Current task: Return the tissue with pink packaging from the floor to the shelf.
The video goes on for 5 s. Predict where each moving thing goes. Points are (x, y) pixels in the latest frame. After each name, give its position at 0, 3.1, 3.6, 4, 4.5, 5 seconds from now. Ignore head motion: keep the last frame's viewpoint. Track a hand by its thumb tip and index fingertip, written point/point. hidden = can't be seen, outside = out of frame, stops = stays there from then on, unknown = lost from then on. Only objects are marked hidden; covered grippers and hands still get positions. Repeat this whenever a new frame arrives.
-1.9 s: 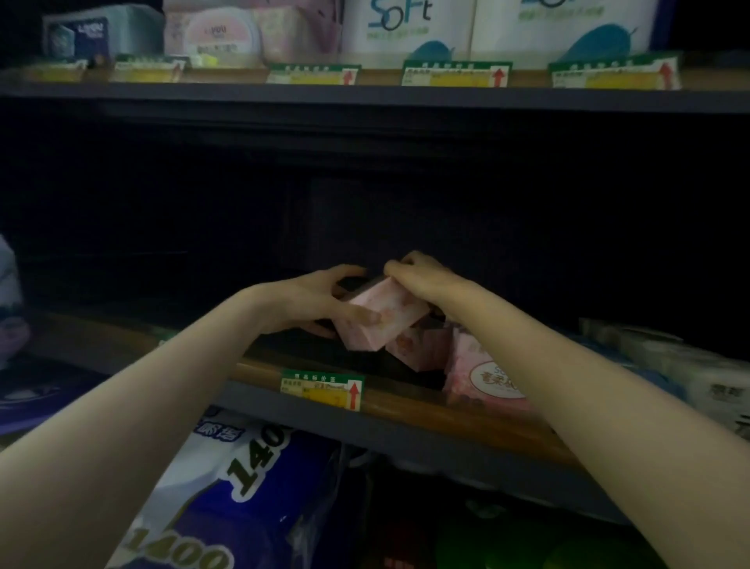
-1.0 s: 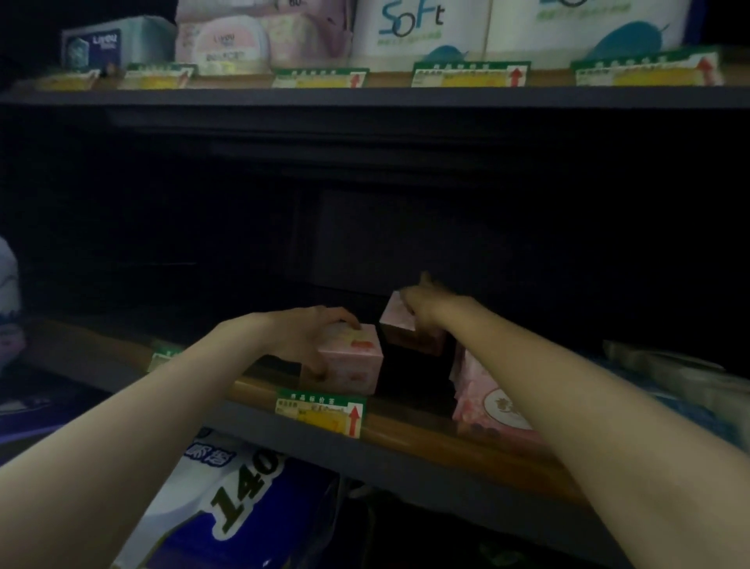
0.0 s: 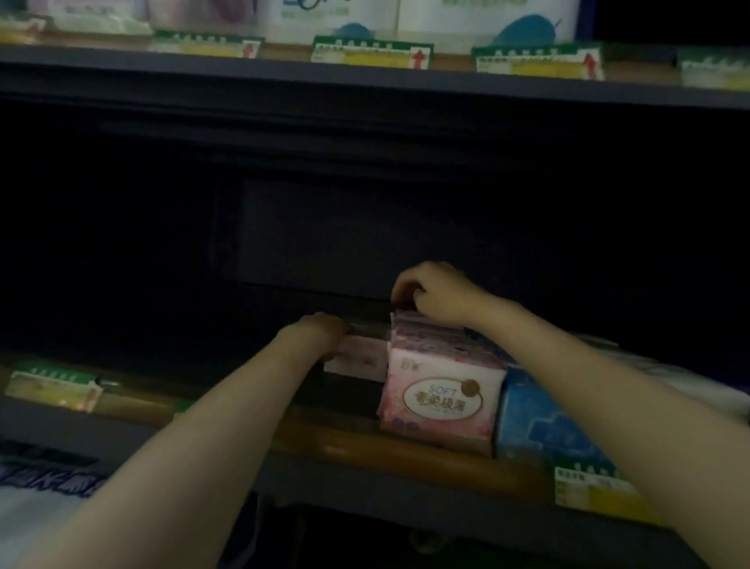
small pink tissue pack: hidden (331, 344) (344, 375) (346, 379) (346, 379) hidden
small pink tissue pack: hidden (188, 300) (222, 318) (247, 330) (294, 344) (325, 366)
left hand: (333, 349)/(349, 330) (148, 287)/(177, 306) (190, 285)/(205, 307) (225, 279)/(228, 317) (322, 306)/(306, 303) (278, 331)/(282, 308)
right hand: (420, 292)/(388, 299) (295, 312)/(317, 285) (350, 375)/(334, 333) (295, 354)/(289, 274) (286, 326)/(283, 261) (331, 375)/(329, 325)

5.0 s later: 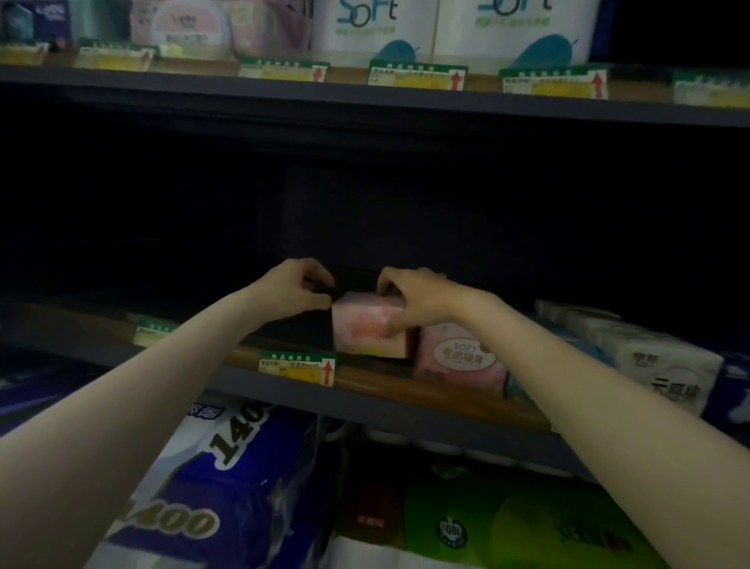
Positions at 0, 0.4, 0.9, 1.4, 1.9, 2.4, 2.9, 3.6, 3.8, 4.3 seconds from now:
small pink tissue pack: (371, 326) (389, 353) stops
small pink tissue pack: hidden hidden outside outside outside outside (383, 333) (383, 330) (377, 309) (373, 333)
left hand: (336, 297)/(338, 280) (354, 330)/(363, 321) outside outside outside outside (349, 326)/(344, 287) (356, 317)/(351, 281) (350, 310)/(342, 275) (353, 334)/(357, 290)
right hand: (377, 332)/(373, 294) (420, 300)/(413, 303) outside outside outside outside (388, 346)/(394, 307) (398, 316)/(387, 293) (391, 299)/(387, 277) (382, 339)/(381, 297)

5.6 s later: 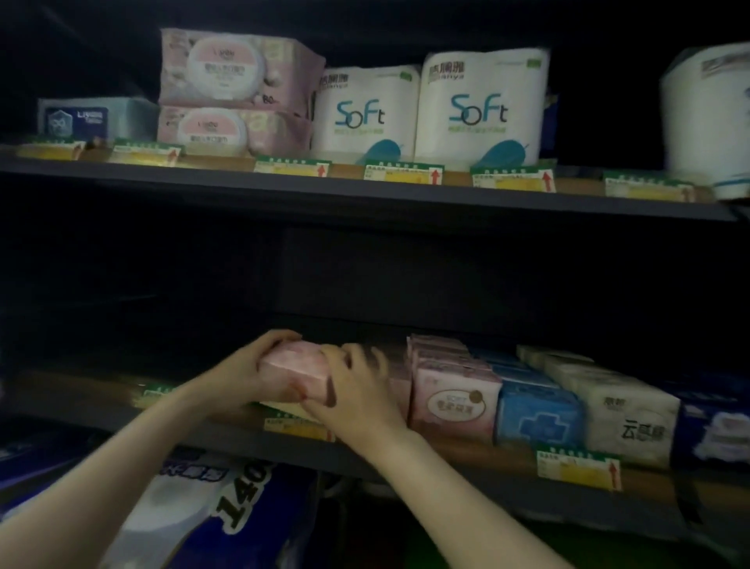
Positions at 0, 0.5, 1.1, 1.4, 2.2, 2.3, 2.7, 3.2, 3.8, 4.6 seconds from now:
small pink tissue pack: (295, 375) (380, 385) (378, 386) (377, 393) (372, 390) (367, 384) (379, 335) (389, 330) (385, 336) (385, 336)
left hand: (309, 397)/(305, 339) (365, 393)/(368, 344) (352, 404)/(355, 344) (350, 409)/(347, 354) (349, 383)/(355, 337) (343, 367)/(348, 333) (337, 345)/(346, 322) (375, 375)/(374, 363) (375, 373)/(376, 361) outside
right hand: (303, 391)/(319, 343) (389, 391)/(387, 352) (386, 389)/(380, 357) (387, 399)/(386, 372) (380, 387)/(382, 355) (373, 381)/(374, 345) (391, 331)/(387, 307) (396, 323)/(388, 310) (409, 314)/(387, 295) outside

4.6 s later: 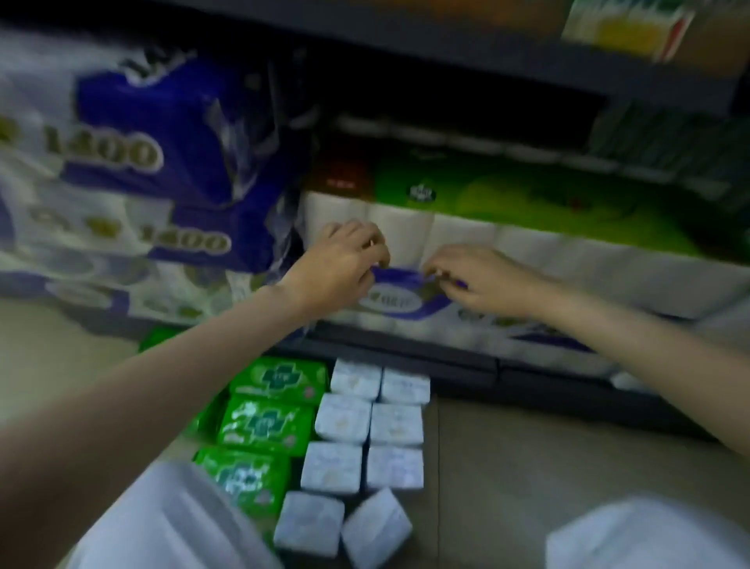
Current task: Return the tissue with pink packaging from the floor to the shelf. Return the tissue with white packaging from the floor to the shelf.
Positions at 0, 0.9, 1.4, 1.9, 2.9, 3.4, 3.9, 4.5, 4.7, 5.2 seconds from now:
white Pure Cotton tissue pack: (405, 386) (405, 386) (402, 396) (444, 420) outside outside hidden hidden hidden hidden
white Pure Cotton tissue pack: (396, 425) (396, 425) (396, 425) (404, 437) (285, 140) outside outside outside hidden hidden
white Pure Cotton tissue pack: (395, 467) (395, 467) (395, 467) (395, 467) (395, 467) (395, 467) (395, 467) (395, 467) (395, 467) (386, 479)
left hand: (369, 272)/(374, 272) (386, 478)/(393, 429) (397, 472)/(398, 417) (380, 442)/(400, 404) unknown
right hand: (436, 280)/(420, 274) (415, 451)/(400, 404) (414, 410)/(408, 384) (443, 416)/(439, 399) unknown

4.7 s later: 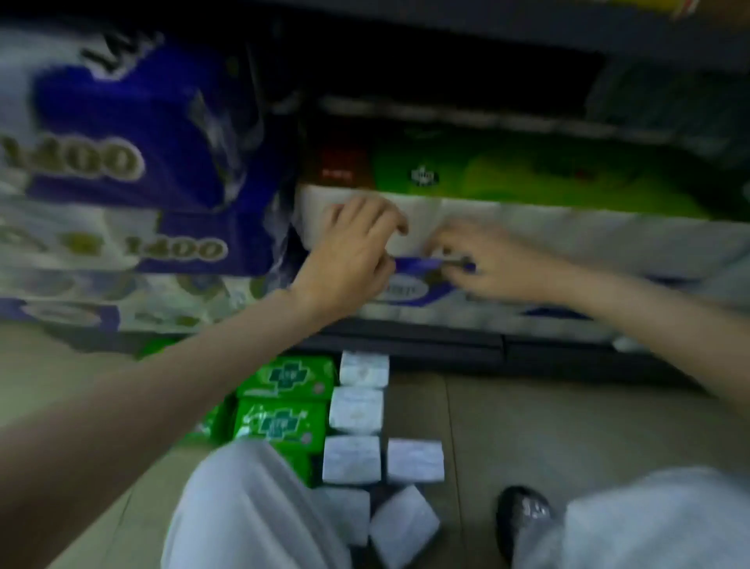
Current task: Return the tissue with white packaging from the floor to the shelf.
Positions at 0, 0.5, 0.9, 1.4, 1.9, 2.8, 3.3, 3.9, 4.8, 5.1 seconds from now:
white Pure Cotton tissue pack: (415, 460) (405, 465) (431, 429) (456, 345) hidden hidden hidden hidden hidden hidden
white Pure Cotton tissue pack: (403, 527) (403, 527) (421, 531) (394, 409) hidden outside outside outside stops
left hand: (382, 260)/(397, 236) (384, 481)/(382, 453) (422, 553)/(408, 485) (388, 397)/(401, 380) unknown
right hand: (437, 266)/(421, 252) (413, 475)/(407, 440) (434, 436)/(440, 408) (453, 346)/(456, 312) unknown

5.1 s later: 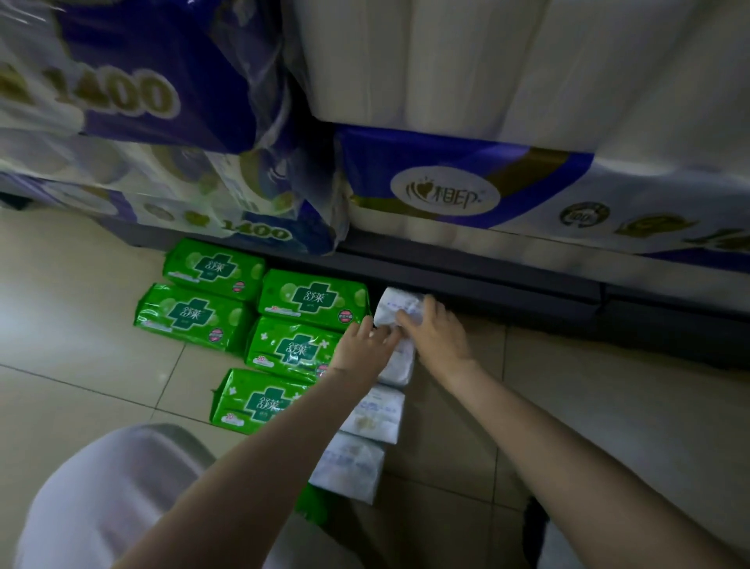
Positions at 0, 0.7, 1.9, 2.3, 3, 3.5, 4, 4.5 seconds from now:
white Pure Cotton tissue pack: (401, 309) (447, 340) hidden hidden hidden hidden hidden hidden
white Pure Cotton tissue pack: (391, 360) (407, 361) hidden hidden hidden hidden hidden hidden
white Pure Cotton tissue pack: (374, 413) (374, 413) (374, 413) (374, 413) (374, 413) (374, 413) (374, 413) (371, 396)
left hand: (377, 356)/(390, 318) (391, 365)/(411, 325) unknown
right hand: (420, 345)/(408, 336) (449, 348)/(449, 313) unknown

